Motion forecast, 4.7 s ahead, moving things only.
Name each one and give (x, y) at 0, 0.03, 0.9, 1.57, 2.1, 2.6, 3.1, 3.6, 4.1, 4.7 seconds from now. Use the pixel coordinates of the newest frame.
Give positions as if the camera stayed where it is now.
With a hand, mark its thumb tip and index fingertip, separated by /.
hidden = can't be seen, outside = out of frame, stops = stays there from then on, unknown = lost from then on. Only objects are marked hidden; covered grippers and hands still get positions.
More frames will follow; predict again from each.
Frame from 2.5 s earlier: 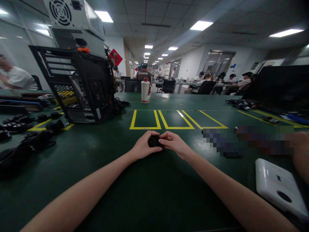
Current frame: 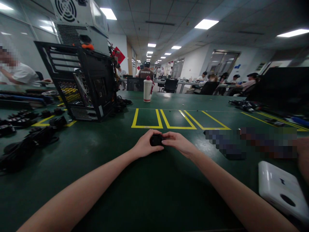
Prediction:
small round black device: (156, 140) (156, 140) (156, 140) (156, 140) (156, 140) (156, 140) (156, 139) (156, 139) (156, 139) (150, 134)
left hand: (163, 149)/(162, 134) (163, 149)/(162, 134) (163, 148)/(161, 134) (163, 148)/(162, 134) (163, 148)/(162, 134) (163, 148)/(162, 134) (163, 148)/(161, 134) (162, 148)/(161, 134) (162, 147)/(161, 133) (157, 137)/(156, 129)

